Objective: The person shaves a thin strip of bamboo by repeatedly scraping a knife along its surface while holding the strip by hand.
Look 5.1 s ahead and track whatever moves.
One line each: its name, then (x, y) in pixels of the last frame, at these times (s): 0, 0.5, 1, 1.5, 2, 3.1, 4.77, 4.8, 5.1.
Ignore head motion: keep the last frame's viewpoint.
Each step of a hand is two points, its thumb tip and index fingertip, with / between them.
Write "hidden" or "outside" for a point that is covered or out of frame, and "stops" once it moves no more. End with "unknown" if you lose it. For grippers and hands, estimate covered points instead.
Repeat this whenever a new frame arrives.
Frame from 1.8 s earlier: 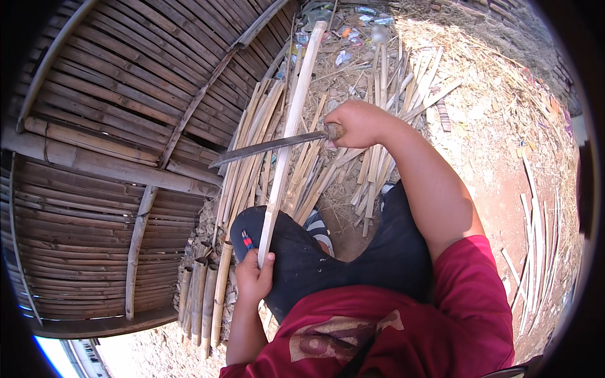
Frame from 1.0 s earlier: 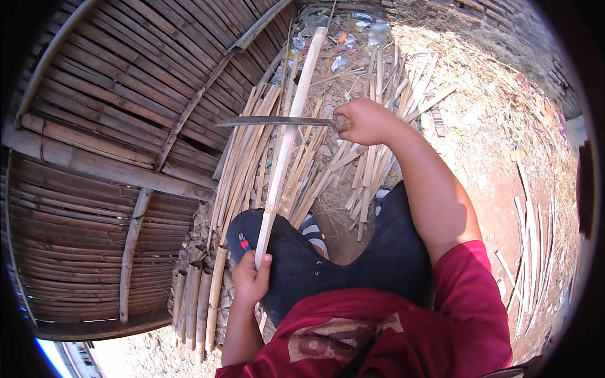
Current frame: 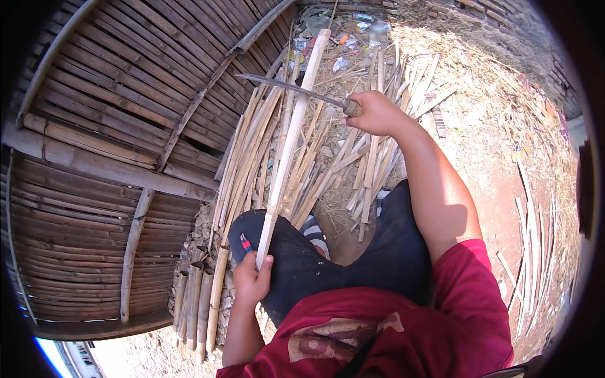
long pale bamboo strip: (289, 147) (292, 148) (291, 148) (287, 147) (291, 149) (292, 151) (274, 144) (274, 145) (252, 147)
long knife with wooden handle: (301, 90) (301, 92) (305, 84) (295, 99) (289, 110) (286, 125) (268, 145) (267, 145) (260, 186)
right hand: (342, 123)/(346, 107) (346, 125)/(346, 106) (348, 122)/(351, 103) (345, 127)/(346, 110) (340, 132)/(340, 116) (341, 135)/(340, 120) (331, 145)/(332, 129) (330, 145)/(332, 130) (325, 165)/(319, 155)

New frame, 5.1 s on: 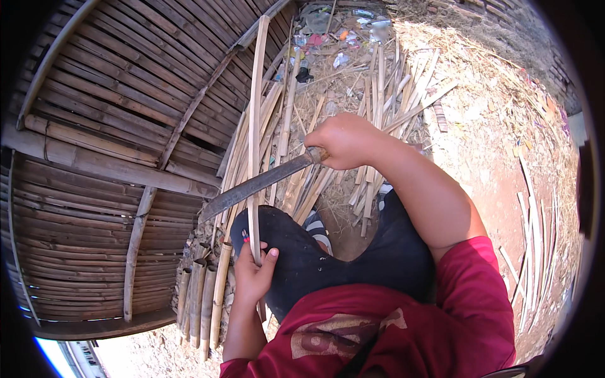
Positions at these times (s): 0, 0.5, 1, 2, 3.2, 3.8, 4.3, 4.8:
long pale bamboo strip: (253, 142) (269, 133) (286, 138) (271, 130) (296, 134) (293, 133) (291, 130) (291, 128)
long knife with wooden handle: (262, 180) (257, 175) (265, 186) (263, 149) (273, 167) (273, 171) (277, 154) (285, 103)
left hand: (275, 250)/(264, 247) (282, 241)/(270, 241) (286, 241)/(272, 241) (279, 241)/(271, 244) (283, 242)/(274, 243) stops
right hand: (327, 159)/(320, 149) (311, 164)/(314, 150) (318, 172)/(316, 158) (322, 155)/(326, 140) (329, 147)/(331, 134) (332, 146)/(329, 136) (336, 142)/(335, 131) (341, 123)/(341, 109)

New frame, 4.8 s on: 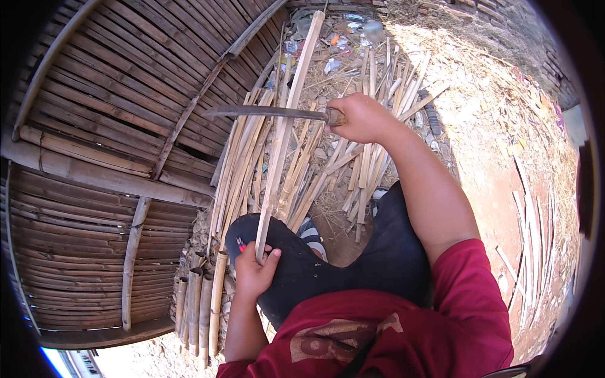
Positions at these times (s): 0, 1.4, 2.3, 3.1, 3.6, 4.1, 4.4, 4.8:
long pale bamboo strip: (283, 136) (286, 141) (289, 145) (295, 140) (297, 144) stops
long knife with wooden handle: (275, 112) (266, 156) (302, 81) (282, 106) (314, 66) (306, 76) (276, 128) (300, 90)
right hand: (332, 131)/(332, 116) (325, 153)/(324, 137) (342, 117)/(345, 102) (335, 126)/(338, 113) (349, 106)/(353, 89) (345, 113)/(348, 100) (331, 137)/(333, 122) (343, 120)/(345, 102)

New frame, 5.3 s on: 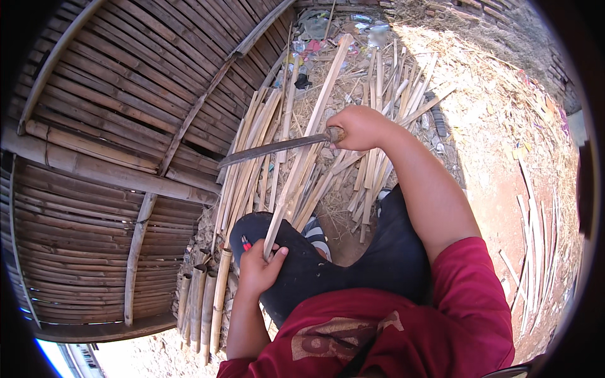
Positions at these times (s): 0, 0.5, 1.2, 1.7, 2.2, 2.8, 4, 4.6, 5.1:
long pale bamboo strip: (303, 147) (302, 143) (304, 148) (302, 145) (303, 144) hidden (295, 147) (286, 148) (288, 148)
long knife with wooden handle: (282, 146) (282, 133) (289, 124) (286, 121) (280, 126) (276, 142) (306, 79) (286, 110) (293, 103)
right hand: (337, 146)/(335, 130) (338, 139)/(340, 124) (340, 137)/(343, 121) (338, 136)/(342, 121) (332, 138)/(337, 123) (333, 141)/(338, 126) (349, 116)/(352, 98) (339, 131)/(343, 118) (347, 127)/(350, 115)

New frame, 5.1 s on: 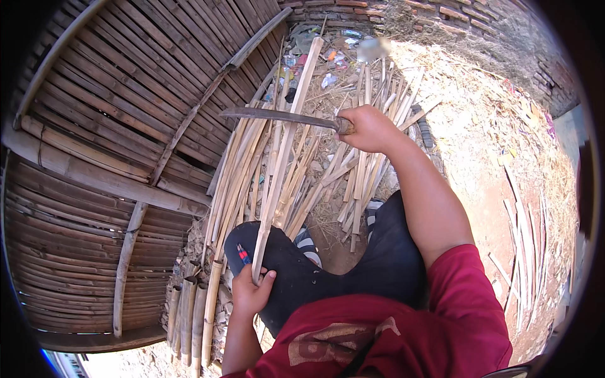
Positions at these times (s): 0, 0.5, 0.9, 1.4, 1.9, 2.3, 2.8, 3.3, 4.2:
long knife with wooden handle: (287, 116) (294, 101) (282, 123) (277, 140) (274, 163) (273, 164) (283, 126) (293, 115) (277, 161)
right hand: (338, 140)/(341, 129) (339, 130)/(342, 119) (333, 140)/(336, 130) (333, 147)/(334, 135) (332, 157)/(330, 145) (331, 159)/(328, 146) (335, 145)/(335, 131) (340, 140)/(341, 126) (331, 161)/(327, 144)

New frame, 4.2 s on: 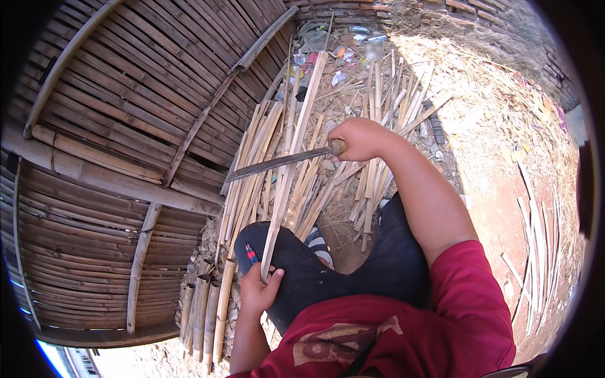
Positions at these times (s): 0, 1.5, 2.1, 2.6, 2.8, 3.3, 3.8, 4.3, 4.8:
long knife with wooden handle: (285, 161) (296, 138) (294, 137) (297, 137) (290, 145) (286, 157) (289, 154) (286, 161) (289, 148)
right hand: (339, 160)/(335, 143) (344, 151)/(344, 134) (342, 153)/(343, 138) (343, 152)/(343, 135) (342, 153)/(342, 137) (341, 158)/(340, 143) stops

